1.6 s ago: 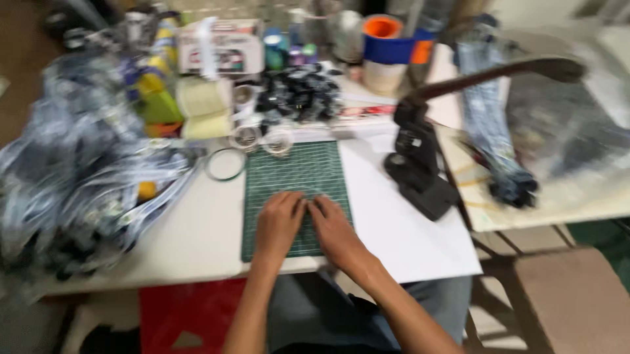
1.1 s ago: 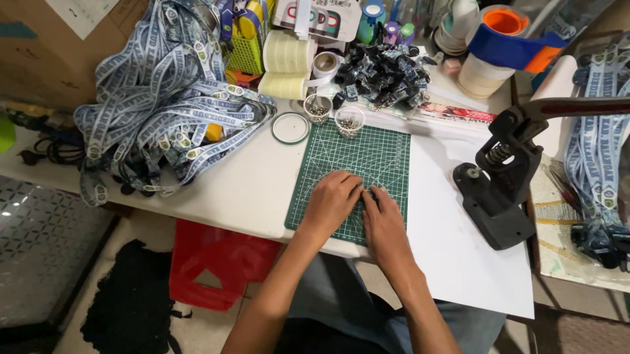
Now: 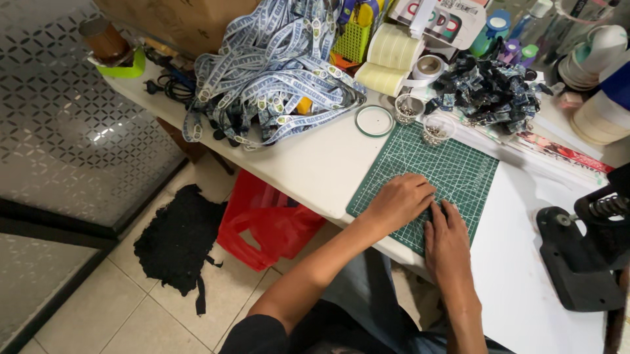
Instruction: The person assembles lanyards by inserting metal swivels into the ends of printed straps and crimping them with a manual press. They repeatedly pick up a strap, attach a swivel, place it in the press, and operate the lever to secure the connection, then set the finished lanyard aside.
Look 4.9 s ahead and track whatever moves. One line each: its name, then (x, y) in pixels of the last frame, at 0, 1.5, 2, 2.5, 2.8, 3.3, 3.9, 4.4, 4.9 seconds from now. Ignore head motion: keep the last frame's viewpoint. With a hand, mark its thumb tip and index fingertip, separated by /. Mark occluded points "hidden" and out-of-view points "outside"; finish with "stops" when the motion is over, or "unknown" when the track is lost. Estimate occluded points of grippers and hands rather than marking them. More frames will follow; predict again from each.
blue printed lanyard with black clip: hidden (267, 111) (323, 95) (468, 55) (439, 269) (437, 260) (388, 235) (310, 182) (315, 183)
left hand: (432, 198)/(432, 190) (255, 102)/(247, 104) unknown
right hand: (428, 223)/(436, 204) (424, 222)/(432, 202) (424, 220)/(432, 201) (427, 218)/(432, 200) (501, 232)/(499, 202) (450, 236)/(442, 233) (417, 201)/(413, 196) (442, 141)/(442, 140) (440, 126)/(441, 123)

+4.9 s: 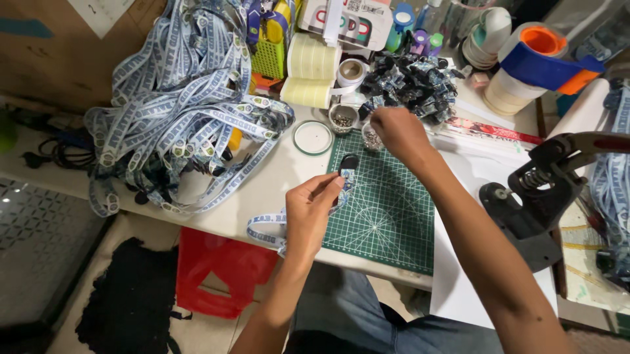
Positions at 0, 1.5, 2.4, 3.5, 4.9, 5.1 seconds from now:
blue printed lanyard with black clip: (268, 222) (318, 201) (331, 201) (332, 201) (268, 222) (270, 226)
left hand: (341, 182)/(343, 177) (375, 210)/(376, 202) (384, 219)/(384, 209) (393, 218)/(392, 211) (340, 198)/(340, 189) (343, 205)/(342, 195)
right hand: (374, 125)/(374, 122) (400, 215)/(396, 206) (395, 218)/(392, 215) (400, 216)/(399, 219) (342, 114)/(344, 111) (357, 114)/(357, 111)

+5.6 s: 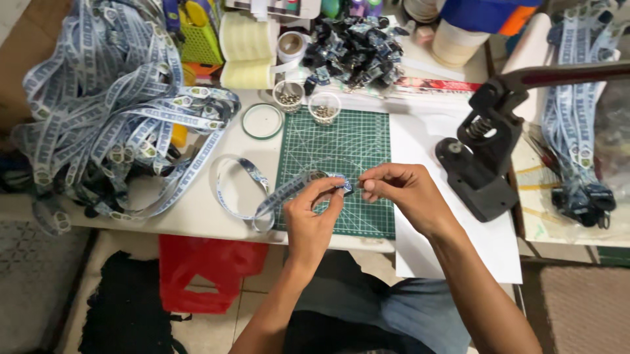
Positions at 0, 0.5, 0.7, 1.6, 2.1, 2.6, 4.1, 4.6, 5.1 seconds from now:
blue printed lanyard with black clip: (271, 201) (280, 199) (280, 200) (285, 205) (300, 215) (283, 210) (319, 174) (323, 172) (325, 170)
left hand: (340, 192)/(340, 179) (359, 198)/(352, 179) (361, 200)/(354, 181) (380, 194)/(373, 178) (400, 206)/(405, 216) (371, 158)/(374, 155) (448, 150)/(443, 146) (453, 154)/(453, 143) (454, 158)/(453, 149)
right hand: (369, 183)/(361, 180) (371, 198)/(368, 192) (371, 198)/(368, 192) (396, 213)/(396, 200) (417, 217)/(415, 204) (514, 177)/(520, 163) (472, 152)/(468, 143) (474, 148)/(470, 145) (507, 128)/(502, 120)

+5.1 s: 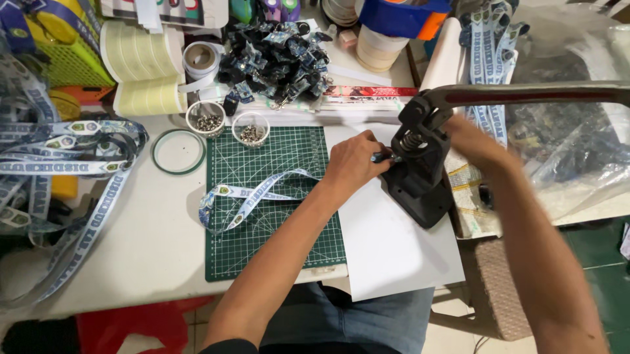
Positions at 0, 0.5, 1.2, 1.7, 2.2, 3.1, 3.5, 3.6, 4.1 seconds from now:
blue printed lanyard with black clip: (262, 190) (260, 193) (268, 187) (268, 187) (268, 187) (261, 184) (252, 181) (250, 187) (255, 221)
metal lever of hand press: (539, 94) (517, 101) (497, 145) (457, 165) (468, 150) (495, 98) (500, 99) (516, 94) (516, 94)
left hand: (389, 162)/(387, 154) (388, 167)/(383, 158) (403, 127)/(396, 110) (560, 249)/(546, 192) (556, 220)/(556, 169) (379, 163)/(381, 158) (361, 143)/(356, 130) (357, 148)/(353, 132) (381, 209)/(373, 208)
right hand: (432, 128)/(427, 120) (508, 131)/(534, 128) (492, 163)/(502, 181) (486, 242)/(490, 234) (485, 218)/(487, 219) (503, 90)/(498, 90) (496, 76)/(499, 68) (505, 64)/(525, 33) (409, 224)/(394, 192)

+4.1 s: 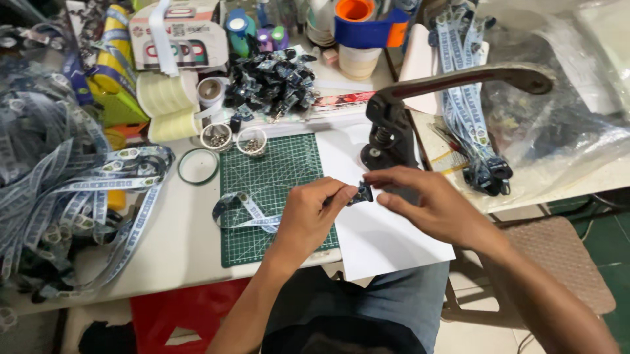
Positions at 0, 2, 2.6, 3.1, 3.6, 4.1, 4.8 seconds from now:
blue printed lanyard with black clip: hidden hidden hidden hidden hidden (88, 271) (32, 236)
left hand: (355, 192)/(351, 193) (207, 60)/(203, 45) (220, 193)/(216, 190) (199, 195)/(195, 192) (66, 287)/(58, 288) (73, 276)/(56, 278) outside
right hand: (376, 201)/(365, 176) (439, 188)/(430, 174) (266, 144)/(263, 143) (270, 136)/(269, 137) (270, 136)/(266, 136) (269, 135)/(265, 136) (260, 134)/(263, 126)

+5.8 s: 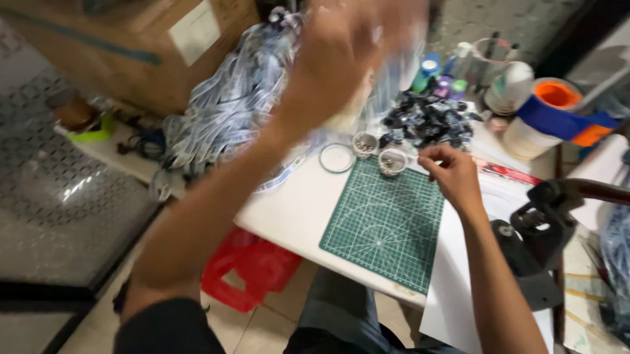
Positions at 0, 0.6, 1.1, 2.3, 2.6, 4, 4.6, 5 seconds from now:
blue printed lanyard with black clip: hidden (349, 218) (345, 219) (348, 220) (347, 221) (281, 201) (268, 230) (274, 232)
right hand: (421, 159)/(421, 157) (444, 214)/(437, 214) (443, 217)/(437, 211) (422, 222)/(421, 224) (423, 223)/(419, 217) (371, 149)/(370, 149) (367, 141)/(368, 141) (379, 233)/(374, 233)

